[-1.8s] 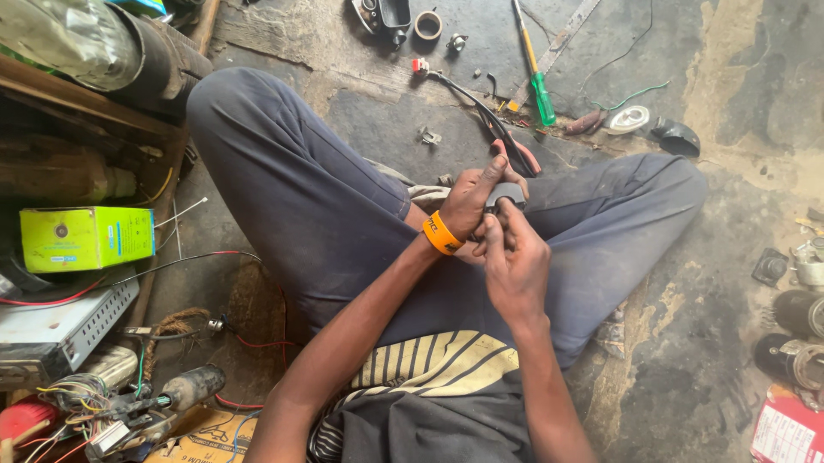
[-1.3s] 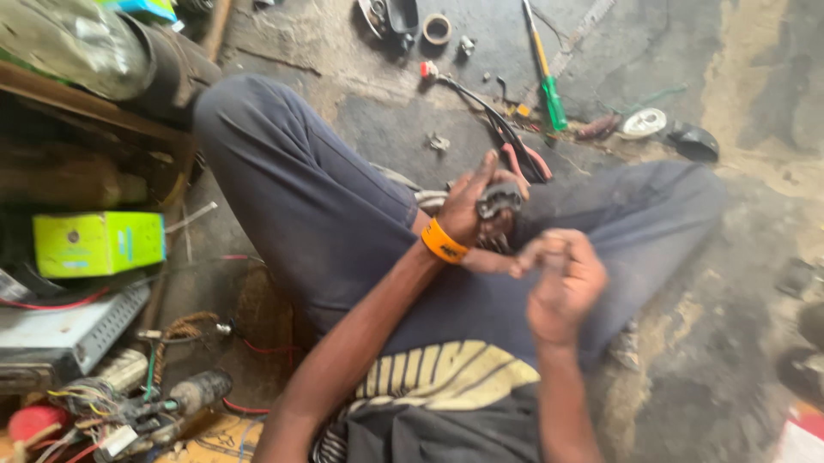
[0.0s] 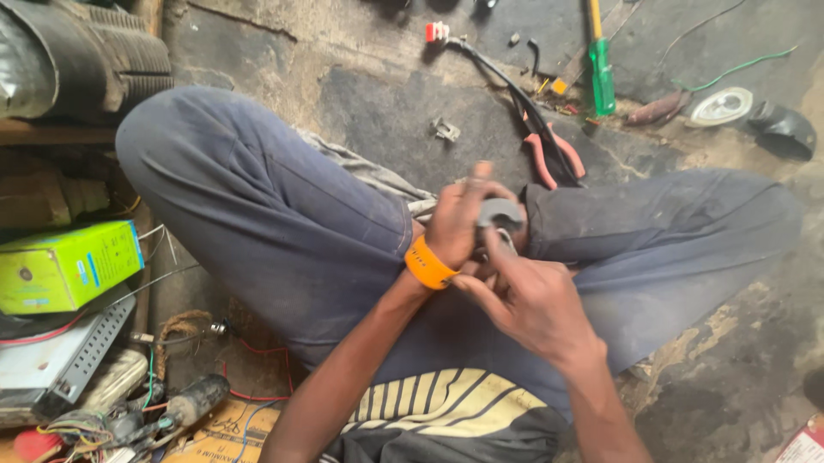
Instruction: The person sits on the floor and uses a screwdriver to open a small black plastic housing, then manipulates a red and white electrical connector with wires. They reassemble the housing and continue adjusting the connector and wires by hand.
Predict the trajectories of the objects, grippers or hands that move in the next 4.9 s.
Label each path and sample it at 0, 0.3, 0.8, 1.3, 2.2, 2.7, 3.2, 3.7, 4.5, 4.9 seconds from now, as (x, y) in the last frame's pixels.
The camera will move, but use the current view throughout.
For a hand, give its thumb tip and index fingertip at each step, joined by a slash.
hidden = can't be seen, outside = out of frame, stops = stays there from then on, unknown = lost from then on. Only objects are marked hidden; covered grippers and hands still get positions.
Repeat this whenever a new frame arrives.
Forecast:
small black plastic switch housing half: (498, 219) (478, 226) (494, 205) (511, 184) (475, 139) (478, 142) (475, 146) (479, 145) (484, 156) (486, 151)
green-handled screwdriver with yellow shaft: (597, 41) (597, 41) (597, 41) (595, 29) (613, 224) (590, 210) (605, 228) (593, 227) (601, 232) (600, 236)
left hand: (480, 160)/(515, 200) (466, 173)/(502, 231) (530, 188)/(597, 288) (503, 125)/(540, 198) (441, 95)/(484, 124) (444, 94)/(486, 127) (451, 96)/(491, 135) (452, 93)/(502, 143) stops
right hand: (466, 285)/(481, 238) (612, 211)/(597, 208) (580, 155)/(572, 148) (582, 89)/(612, 48) (671, 257)/(687, 234) (630, 251)/(647, 223) (636, 273)/(658, 250) (627, 276)/(651, 245) (634, 273)/(657, 243) (633, 277)/(658, 246)

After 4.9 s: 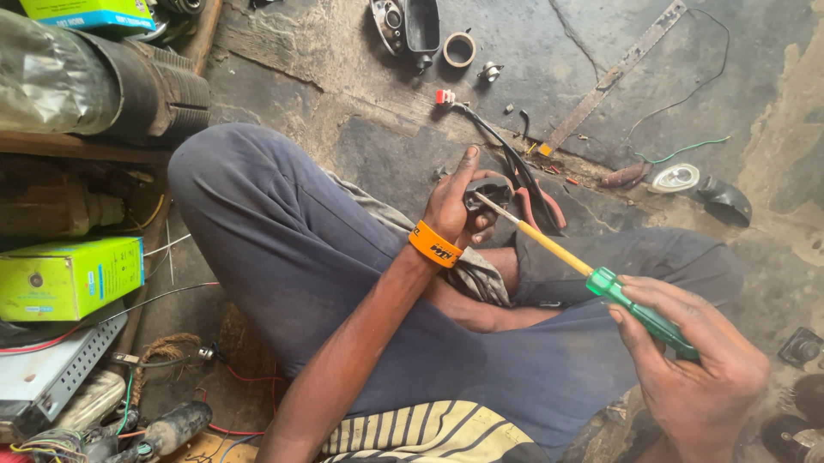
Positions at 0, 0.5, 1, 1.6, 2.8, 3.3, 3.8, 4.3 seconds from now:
small black plastic switch housing half: (488, 197) (489, 196) (485, 196) (487, 196) (506, 184) (517, 193) (516, 196) (524, 201)
green-handled screwdriver with yellow shaft: (587, 271) (579, 273) (601, 278) (599, 290) (659, 150) (581, 151) (576, 144) (576, 144)
left hand: (467, 147)/(505, 190) (467, 149)/(505, 192) (467, 149)/(506, 192) (467, 148)/(507, 191) (494, 161)/(513, 172) (509, 177)/(534, 169) (515, 188)/(530, 182) (515, 196)/(514, 170)
right hand: (615, 306)/(635, 280) (613, 309)/(630, 286) (638, 310)/(653, 294) (633, 322)/(648, 303) (670, 200)/(683, 182) (593, 200)/(592, 185) (530, 232)/(526, 198) (519, 240)/(517, 208)

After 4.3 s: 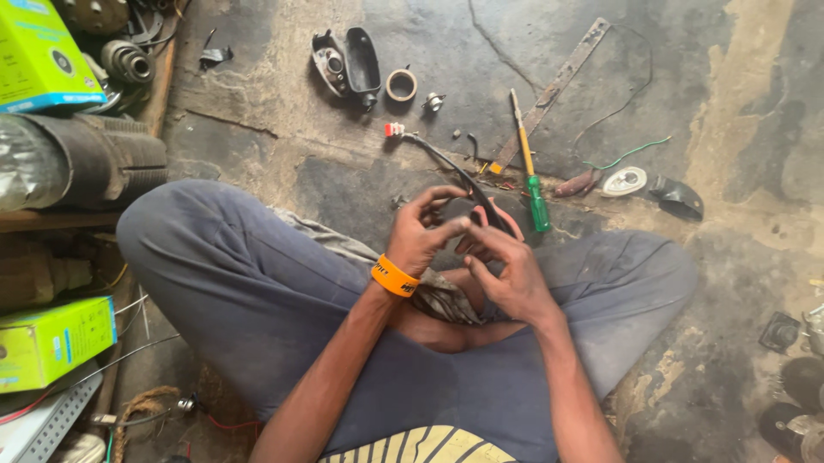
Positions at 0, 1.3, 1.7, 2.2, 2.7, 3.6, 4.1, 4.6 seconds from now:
small black plastic switch housing half: (474, 221) (459, 220) (451, 241) (448, 234) (444, 233) (465, 227) stops
red and white connector with black wires: (394, 130) (394, 130) (394, 130) (394, 130) (394, 130) (421, 141) (438, 147) (455, 153)
left hand: (461, 218)/(459, 194) (459, 196)/(459, 204) (457, 226)/(451, 226) (451, 239)/(460, 227) (447, 244)/(455, 222) (392, 128)/(397, 108) (442, 146)/(439, 153) (451, 158)/(462, 147)
right hand: (472, 259)/(466, 229) (462, 263)/(459, 246) (451, 276)/(453, 264) (469, 260)/(470, 255) (466, 263)/(467, 255) (490, 166)/(491, 156) (459, 171)/(465, 141) (457, 170)/(466, 151)

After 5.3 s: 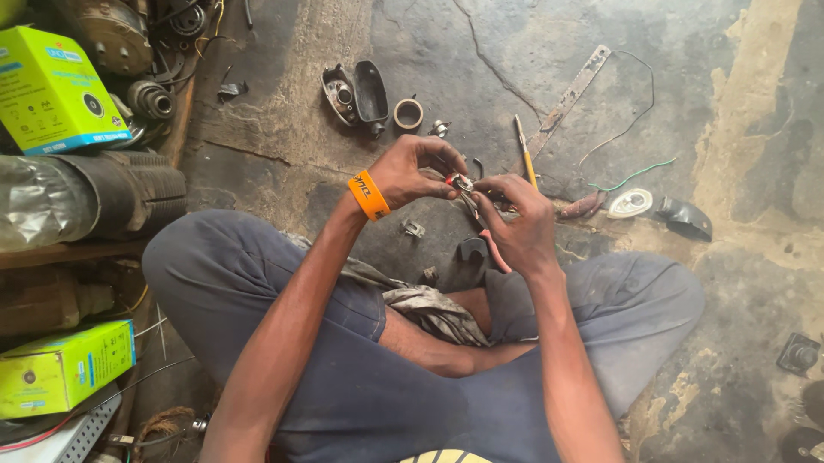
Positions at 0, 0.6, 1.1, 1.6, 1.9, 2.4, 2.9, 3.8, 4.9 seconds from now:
red and white connector with black wires: (460, 183) (462, 182) (463, 182) (489, 211) (493, 225) (495, 228) (493, 230) (505, 252) outside
left hand: (457, 198)/(462, 176) (461, 199)/(464, 177) (463, 200)/(466, 180) (485, 233)/(495, 209) (486, 250)/(508, 218) (488, 256)/(503, 227) (488, 256)/(500, 231) (485, 268)/(511, 240) outside
right hand: (474, 198)/(479, 186) (476, 201)/(481, 187) (483, 198)/(480, 183) (504, 235)/(512, 219) (509, 256)/(529, 243) (512, 264)/(545, 252) (508, 261)/(539, 250) (528, 282)/(552, 262) outside

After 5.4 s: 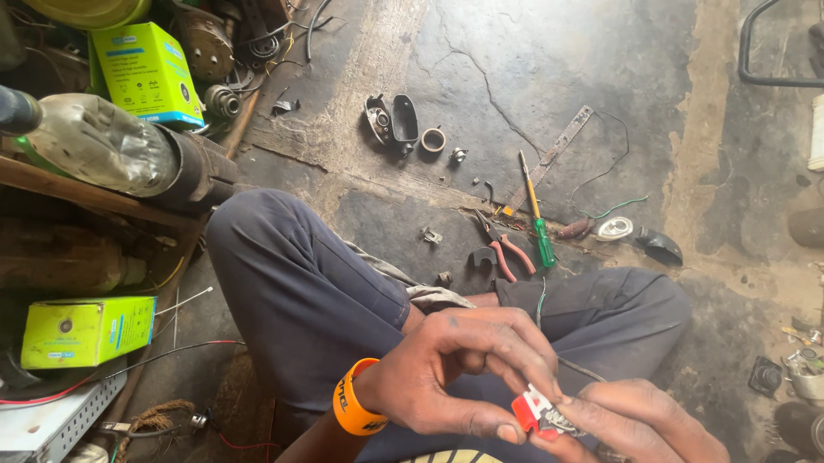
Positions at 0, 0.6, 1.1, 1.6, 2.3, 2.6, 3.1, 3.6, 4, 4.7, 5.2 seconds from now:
red and white connector with black wires: (536, 412) (535, 414) (544, 437) (554, 345) (503, 227) (490, 221) (499, 259) (504, 253) (521, 286) (531, 313) (517, 280)
left hand: (511, 440)/(542, 395) (514, 446)/(545, 401) (512, 454)/(544, 410) (522, 327)/(551, 322) (490, 221)/(506, 211) (486, 227)/(494, 204) (490, 276)/(503, 237) (496, 260)/(510, 240) (509, 305)/(521, 267) (517, 322)/(524, 295) (509, 283)/(516, 247)
right hand: (547, 424)/(575, 399) (552, 426)/(580, 403) (569, 460)/(575, 406) (577, 353)/(566, 329) (512, 240)/(507, 220) (496, 241)/(496, 213) (507, 270)/(520, 241) (518, 279)/(519, 247) (531, 303)/(538, 259) (561, 326)/(555, 297) (538, 304)/(540, 281)

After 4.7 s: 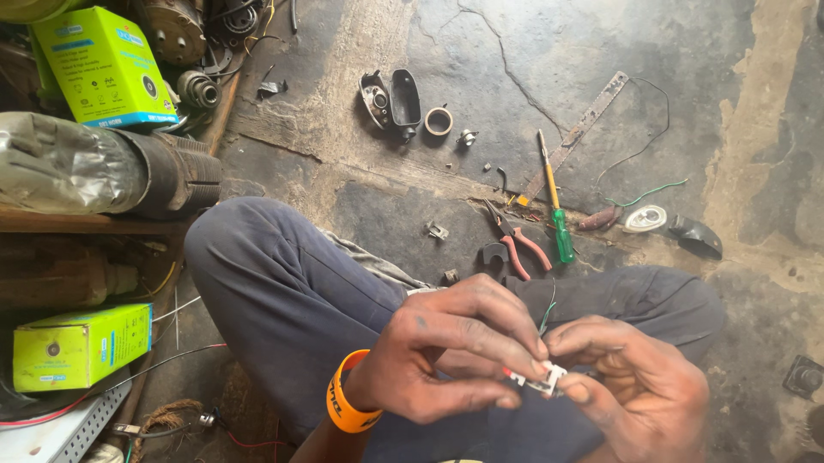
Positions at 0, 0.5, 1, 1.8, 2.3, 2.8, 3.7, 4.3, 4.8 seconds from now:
red and white connector with black wires: (536, 376) (521, 329) (517, 333) (522, 353) (509, 295) (507, 272) (515, 269) (517, 266) (527, 277)
left hand: (515, 404)/(525, 374) (510, 343)/(520, 298) (498, 327)/(508, 302) (498, 349)/(509, 324) (490, 285)/(503, 268) (492, 274)/(507, 235) (494, 263)/(502, 247) (490, 264)/(491, 254) (504, 287)/(514, 255)
right hand: (572, 383)/(567, 341) (547, 350)/(551, 323) (544, 349)/(539, 321) (542, 374)/(541, 324) (513, 315)/(496, 289) (522, 272)/(514, 241) (534, 257)/(506, 248) (511, 279)/(530, 247) (540, 292)/(528, 264)

